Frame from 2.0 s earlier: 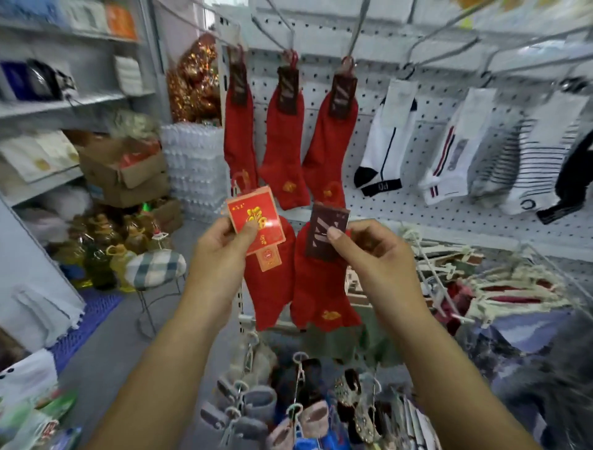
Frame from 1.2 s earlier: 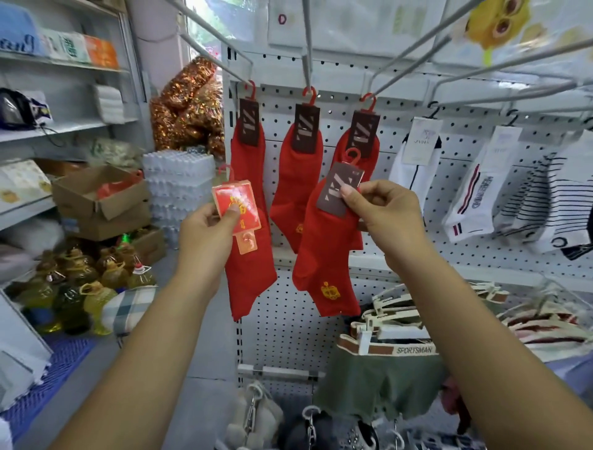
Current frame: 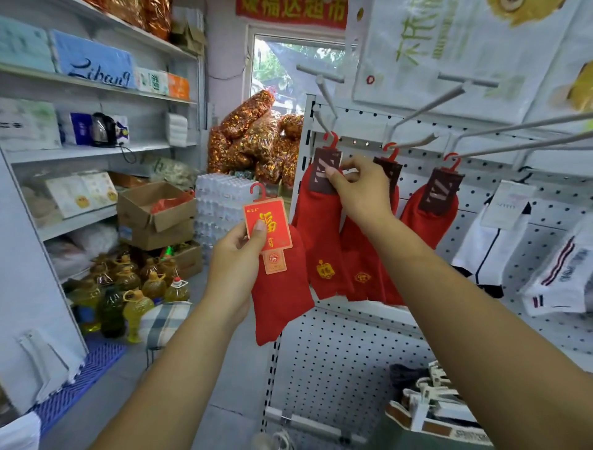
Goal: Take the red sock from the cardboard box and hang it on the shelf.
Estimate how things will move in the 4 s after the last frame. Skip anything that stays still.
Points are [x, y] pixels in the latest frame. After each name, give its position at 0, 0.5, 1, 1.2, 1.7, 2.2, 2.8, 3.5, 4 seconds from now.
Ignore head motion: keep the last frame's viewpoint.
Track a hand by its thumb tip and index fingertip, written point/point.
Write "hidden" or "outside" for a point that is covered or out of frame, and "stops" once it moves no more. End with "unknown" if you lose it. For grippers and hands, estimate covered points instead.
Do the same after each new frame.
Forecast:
plain red socks with red-gold label: [277, 269] [372, 306] outside outside hidden outside outside outside outside
left hand: [261, 222]/[274, 223] [346, 252]/[365, 250] outside outside outside outside outside outside outside
right hand: [329, 169]/[335, 173] [416, 258]/[403, 265] outside unknown

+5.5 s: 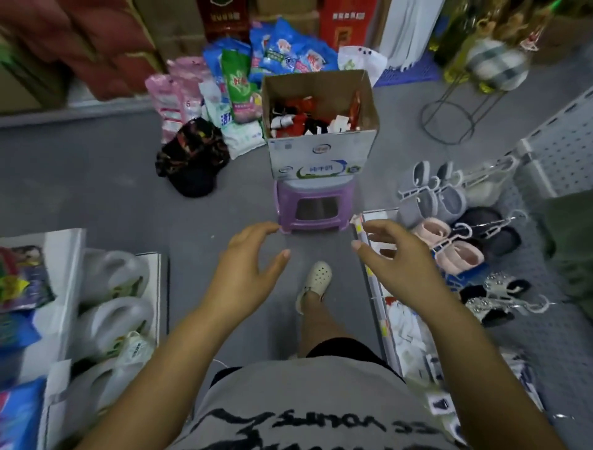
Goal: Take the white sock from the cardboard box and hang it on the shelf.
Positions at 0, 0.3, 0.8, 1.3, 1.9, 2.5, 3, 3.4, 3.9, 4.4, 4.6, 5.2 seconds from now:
white socks with black stripe: hidden hidden [312, 133] [312, 133] [312, 131] [311, 99] [295, 121] [297, 122] [294, 114] [294, 60] [300, 64] [356, 143]
white socks with black stripe: hidden [340, 124] [340, 124] [340, 124] [340, 124] [340, 124] [340, 124] [342, 123] [330, 92] [309, 73] [313, 80] [362, 189]
left hand: [286, 253]/[278, 228] [281, 156]/[271, 142] [270, 95]/[260, 90] [278, 94]/[268, 99] [276, 109]/[266, 112] [297, 92]/[310, 118] [292, 112]/[291, 122] [294, 115]/[293, 120] [292, 103]/[294, 112] [310, 55]/[313, 67] [312, 66]/[317, 73] [367, 129]/[375, 141]
right hand: [355, 243]/[360, 225] [342, 157]/[345, 149] [323, 87]/[328, 91] [320, 120]/[323, 128] [314, 128]/[319, 137] [324, 102]/[316, 106] [330, 122]/[331, 133] [337, 127]/[333, 132] [328, 95]/[328, 98] [297, 80]/[308, 89] [305, 79]/[323, 95] [361, 187]/[357, 196]

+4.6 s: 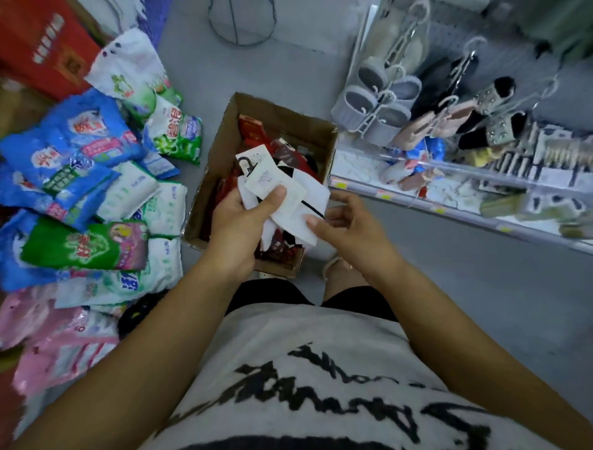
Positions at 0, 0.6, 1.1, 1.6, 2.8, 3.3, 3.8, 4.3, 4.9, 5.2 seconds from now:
white socks with black stripe: [257, 206] [487, 208] outside outside hidden hidden hidden hidden hidden hidden
white socks with black stripe: [290, 197] [544, 230] outside outside hidden hidden hidden hidden hidden hidden
left hand: [284, 194]/[277, 184] [497, 188]/[498, 182] outside outside unknown
right hand: [309, 216]/[324, 194] [580, 240]/[560, 242] outside outside unknown

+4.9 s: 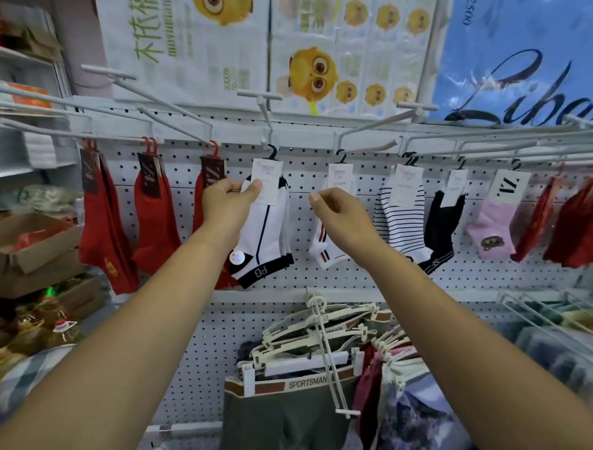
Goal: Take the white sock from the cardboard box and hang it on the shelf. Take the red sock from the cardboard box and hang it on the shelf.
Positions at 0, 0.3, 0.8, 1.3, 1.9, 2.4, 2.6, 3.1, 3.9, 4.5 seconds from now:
left hand: [260, 182]/[254, 187] [251, 205]/[240, 197] [269, 438]/[266, 396] unknown
right hand: [314, 192]/[311, 198] [318, 229]/[318, 223] [352, 415]/[342, 383] outside unknown

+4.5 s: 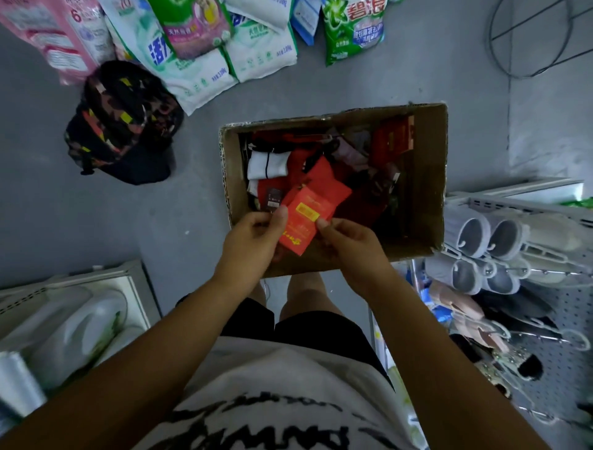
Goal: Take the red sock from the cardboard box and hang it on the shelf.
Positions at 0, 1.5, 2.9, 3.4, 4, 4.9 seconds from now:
red socks with gold emblem: [310, 206] [263, 202] outside outside outside outside
red socks with gold emblem and round sticker: [393, 139] [361, 207] outside outside outside outside
left hand: [285, 208]/[282, 222] [260, 203]/[256, 206] outside outside outside outside
right hand: [319, 221]/[313, 232] [375, 237]/[368, 234] outside outside outside outside

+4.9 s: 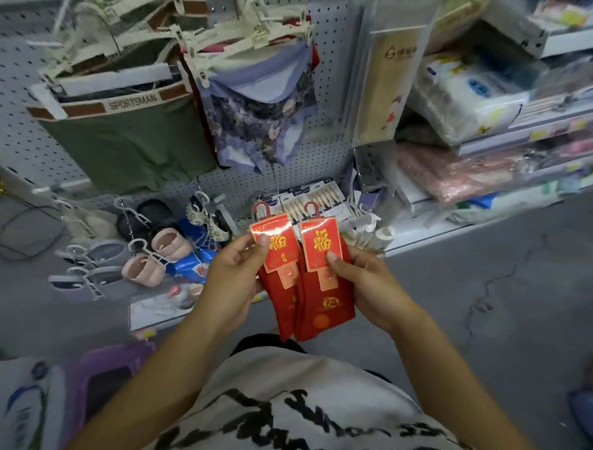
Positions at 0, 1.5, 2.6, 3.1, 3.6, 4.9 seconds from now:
red socks with gold emblem: [281, 274] outside outside outside outside outside
red socks with gold emblem and round sticker: [325, 276] outside outside outside outside hidden
left hand: [266, 237]/[273, 234] outside outside outside outside outside
right hand: [329, 255]/[317, 252] outside outside outside outside outside

